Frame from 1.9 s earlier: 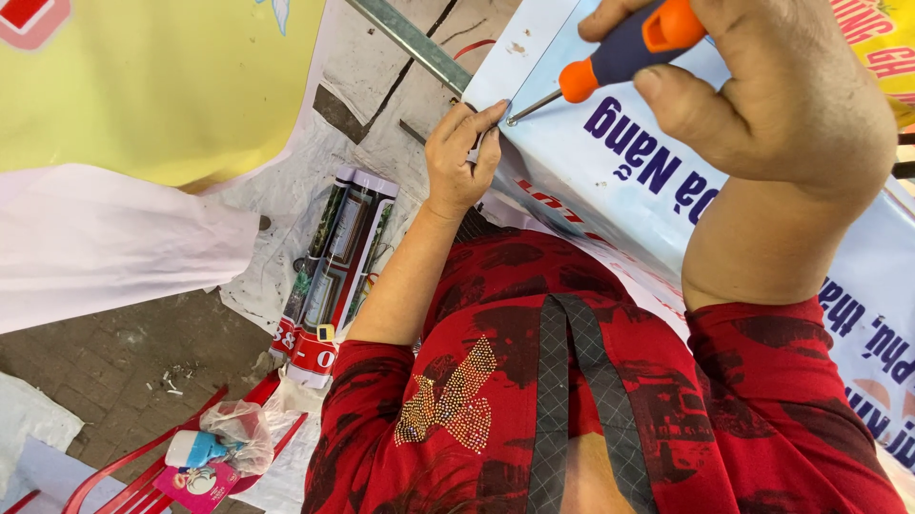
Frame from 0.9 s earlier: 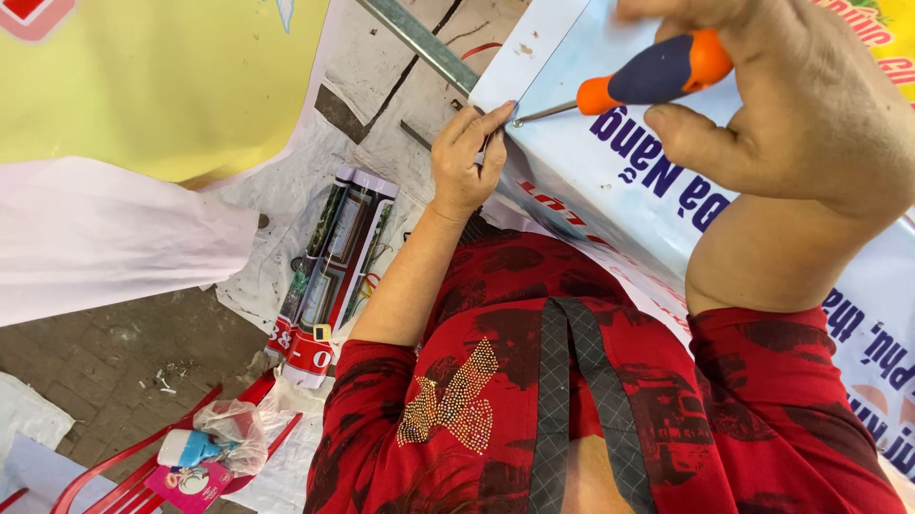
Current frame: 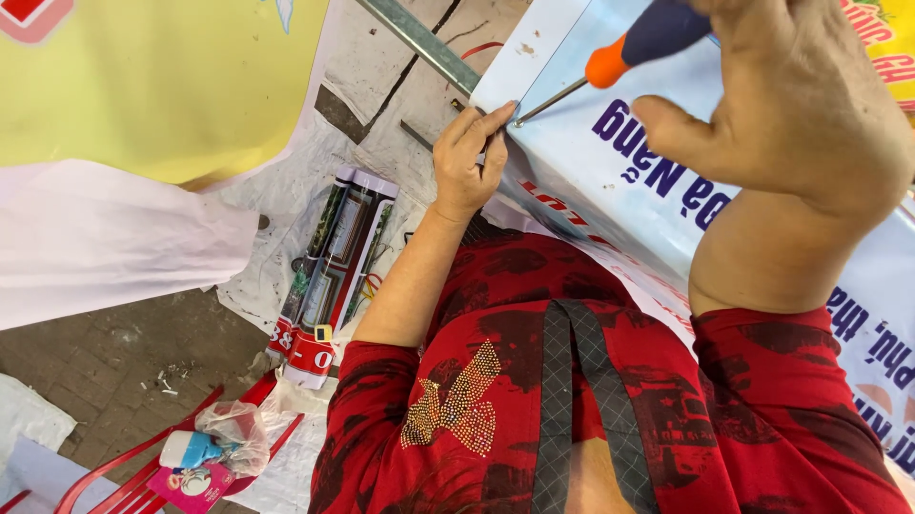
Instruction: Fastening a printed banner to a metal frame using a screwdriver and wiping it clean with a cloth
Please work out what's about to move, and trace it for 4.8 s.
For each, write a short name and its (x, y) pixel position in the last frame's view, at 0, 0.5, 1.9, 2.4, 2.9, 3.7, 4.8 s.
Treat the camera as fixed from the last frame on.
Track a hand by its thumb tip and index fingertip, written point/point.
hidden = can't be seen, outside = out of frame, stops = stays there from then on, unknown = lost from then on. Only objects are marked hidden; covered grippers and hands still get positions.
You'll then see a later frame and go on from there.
orange and navy screwdriver: (612, 63) (605, 73) (597, 63) (784, 285) (908, 431) (718, 326) (816, 325)
small silver screw: (516, 123) (518, 124) (512, 118) (433, 40) stops
left hand: (500, 131)/(512, 105) (502, 135)/(514, 107) (496, 129)/(509, 100) (489, 128)/(502, 103) (521, 141)/(538, 122) (604, 146)/(626, 127) (522, 130)/(538, 100)
right hand: (652, 93)/outside (663, 98)/(642, 3) (581, 67)/(657, 24) unknown

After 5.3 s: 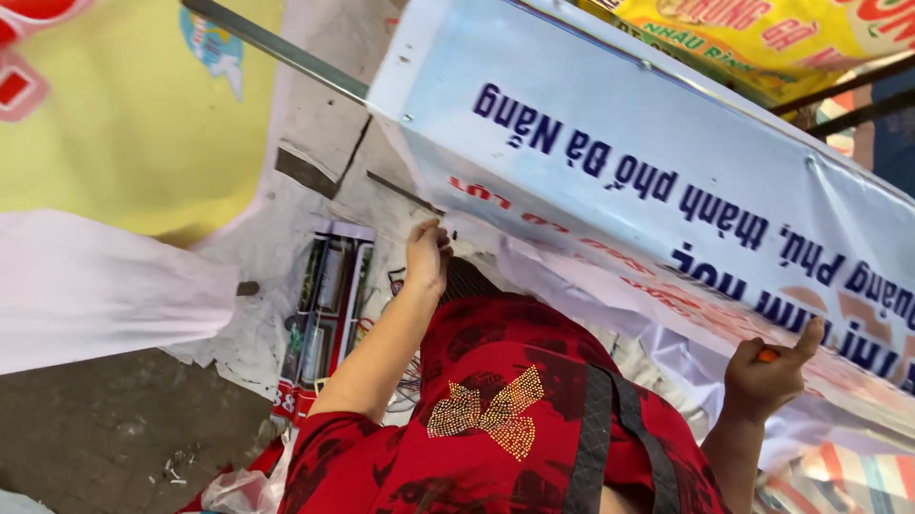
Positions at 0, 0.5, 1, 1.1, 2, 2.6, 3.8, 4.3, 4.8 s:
orange and navy screwdriver: (768, 356) (764, 376) (765, 371) (759, 372) (631, 314) (641, 325) (781, 304) (771, 310) (763, 305)
small silver screw: hidden (502, 235) (518, 232) (526, 235) (613, 264) (629, 242) stops
left hand: (440, 230)/(439, 218) (497, 236)/(506, 224) (516, 237)/(522, 223) (520, 238)/(526, 222) (617, 276)/(617, 257) (632, 248)/(636, 235) (616, 246)/(621, 242) stops
right hand: (769, 345)/(825, 319) (766, 363)/(828, 360) (766, 363)/(828, 366) (762, 364)/(828, 368) (619, 300)/(653, 255) (623, 314)/(660, 268) (890, 390)/(881, 346) (877, 415)/(864, 359) (851, 390)/(835, 352)

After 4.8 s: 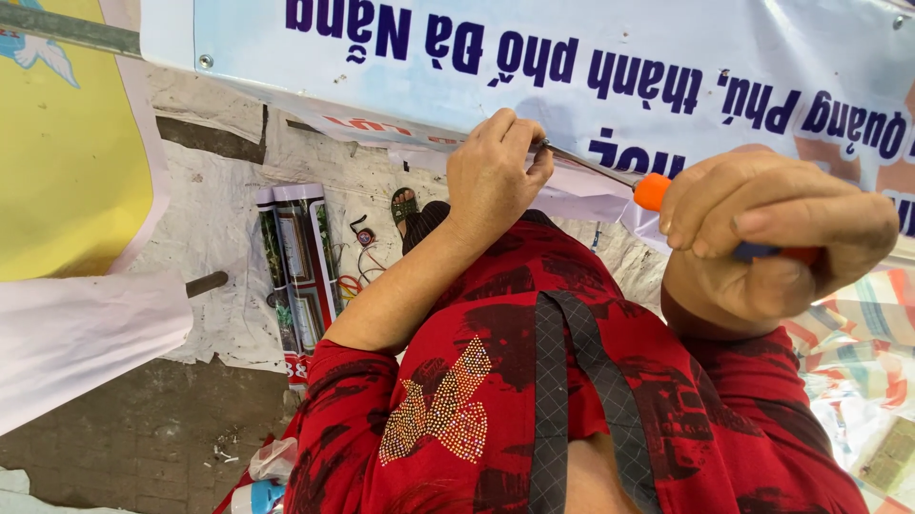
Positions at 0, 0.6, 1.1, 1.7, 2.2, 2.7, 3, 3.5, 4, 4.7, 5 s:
orange and navy screwdriver: (658, 193) (654, 123) (694, 121) (784, 94) (687, 108) (626, 107) (606, 108) (633, 89) (656, 147) (720, 130) (683, 146)
small silver screw: (543, 143) (551, 140) (556, 143) (579, 148) (523, 137) (500, 142) (493, 142) (482, 130) (531, 128) (581, 136) (580, 137)
left hand: (539, 144)/(535, 142) (552, 145)/(544, 136) (553, 154)/(548, 126) (513, 144)/(492, 116) (506, 146)/(475, 115) (506, 147)/(485, 118) (431, 129)/(423, 108) (454, 124)/(443, 100) (521, 145)/(517, 119) (523, 149)/(515, 126) (527, 151)/(525, 133)
right hand: (776, 282)/(759, 230) (699, 136)/(726, 68) (789, 37)/(837, 34) outside/(887, 10) (894, 123)/(739, 73) (730, 81)/(616, 120) (707, 86)/(602, 106) (836, 77)/(654, 62) (777, 152)/(645, 147) (892, 159)/(764, 97) (780, 144)/(663, 145)

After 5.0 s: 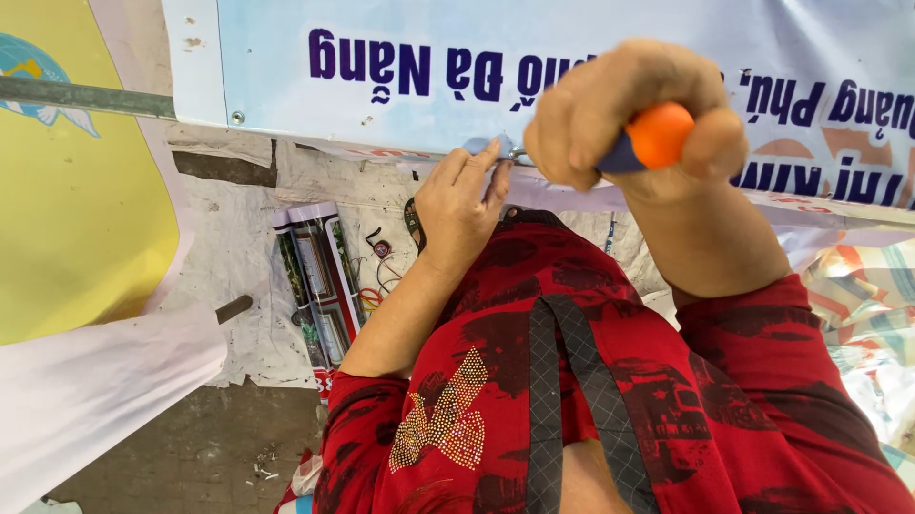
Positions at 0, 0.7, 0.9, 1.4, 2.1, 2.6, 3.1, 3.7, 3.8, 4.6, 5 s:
orange and navy screwdriver: (612, 150) (642, 133) (633, 140) (543, 144) (501, 113) (433, 130) (373, 101) (401, 93) (416, 110) (435, 39) (429, 94)
small silver screw: (513, 153) (528, 151) (529, 154) (503, 152) (485, 151) (453, 147) (431, 139) (430, 136) (432, 132) (410, 160) (394, 182)
left hand: (501, 157)/(494, 140) (504, 153)/(497, 143) (504, 157)/(498, 145) (490, 159)/(485, 149) (487, 148)/(475, 135) (468, 145)/(446, 129) (450, 131)/(426, 121) (439, 130)/(419, 125) (440, 129)/(418, 124) (480, 158)/(447, 149) (483, 146)/(449, 136)
right hand: (696, 140)/(598, 149) (810, 143)/(671, 91) (779, 150)/(642, 101) (540, 178)/(521, 129) (535, 114)/(486, 63) (455, 170)/(436, 72) outside (372, 42)/(358, 19) (402, 83)/(395, 49) outside (434, 0)/outside

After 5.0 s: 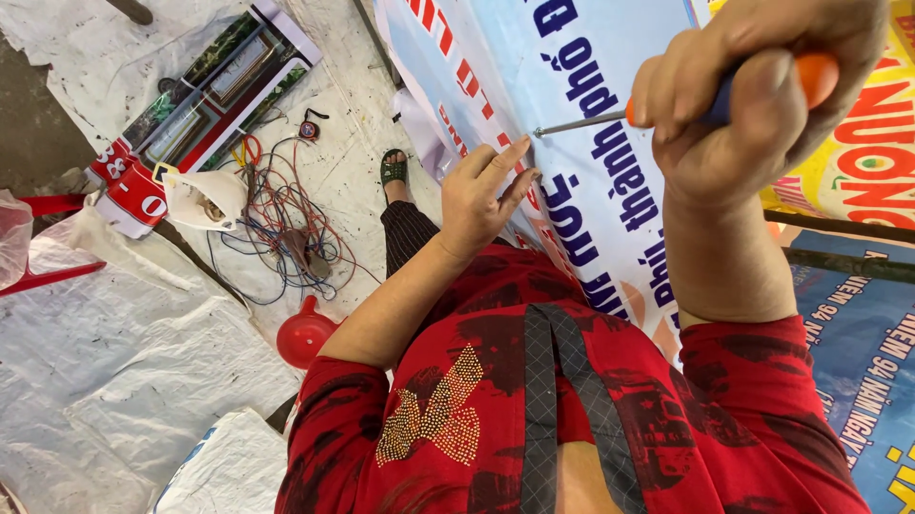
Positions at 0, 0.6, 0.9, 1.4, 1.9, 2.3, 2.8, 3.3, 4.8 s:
orange and navy screwdriver: (650, 110) (668, 83) (690, 115) (694, 108) (625, 109) (667, 83) (681, 97) (703, 97) (712, 179)
small silver screw: (538, 133) (533, 119) (547, 135) (548, 137) (531, 142) (531, 137) (549, 137) (549, 139) (574, 180)
left hand: (536, 170)/(527, 136) (526, 131)/(533, 110) (531, 143)/(545, 125) (532, 148)/(546, 130) (548, 146)/(547, 128) (552, 144)/(547, 127) (549, 145)/(559, 123) (554, 153)/(558, 128) (568, 181)/(578, 161)
right hand: (764, 66)/(753, 46) (748, 68)/(722, 12) (765, 132)/(714, 67) (793, 120)/(721, 60) (633, 123)/(683, 58) (684, 26)/outside (697, 106)/(749, 42) (649, 85)/(723, 75) (782, 231)/(809, 199)

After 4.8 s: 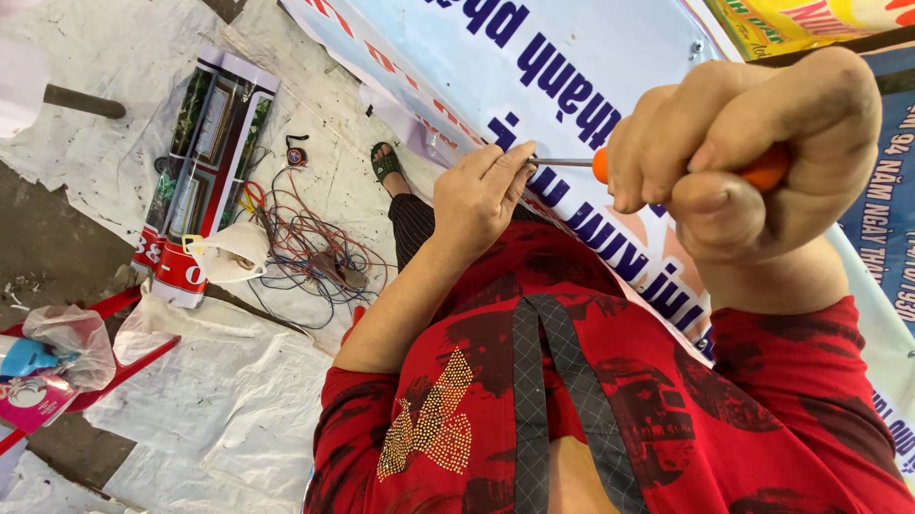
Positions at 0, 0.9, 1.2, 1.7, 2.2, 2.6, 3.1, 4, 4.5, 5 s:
orange and navy screwdriver: (618, 164) (625, 176) (697, 173) (778, 260) (819, 279) (851, 250) (835, 247) (799, 309) (819, 270) (826, 244)
small silver screw: (530, 160) (527, 163) (532, 166) (584, 175) (603, 189) (613, 192) (611, 189) (613, 196) (614, 200) (603, 204)
left hand: (526, 162)/(527, 140) (535, 166)/(529, 148) (545, 168)/(544, 154) (583, 177)/(590, 164) (606, 196)/(607, 175) (610, 198)/(607, 170) (610, 195)/(606, 172) (602, 196)/(616, 186) (595, 199)/(616, 187) (615, 206)/(609, 193)
right hand: (699, 209)/(733, 150) (775, 185)/(714, 145) (702, 181)/(726, 129) (731, 268)/(781, 240) (905, 301)/(799, 268) outside/(844, 218) outside/(849, 231) (871, 345)/(781, 277) outside/(811, 230) outside/(825, 173)

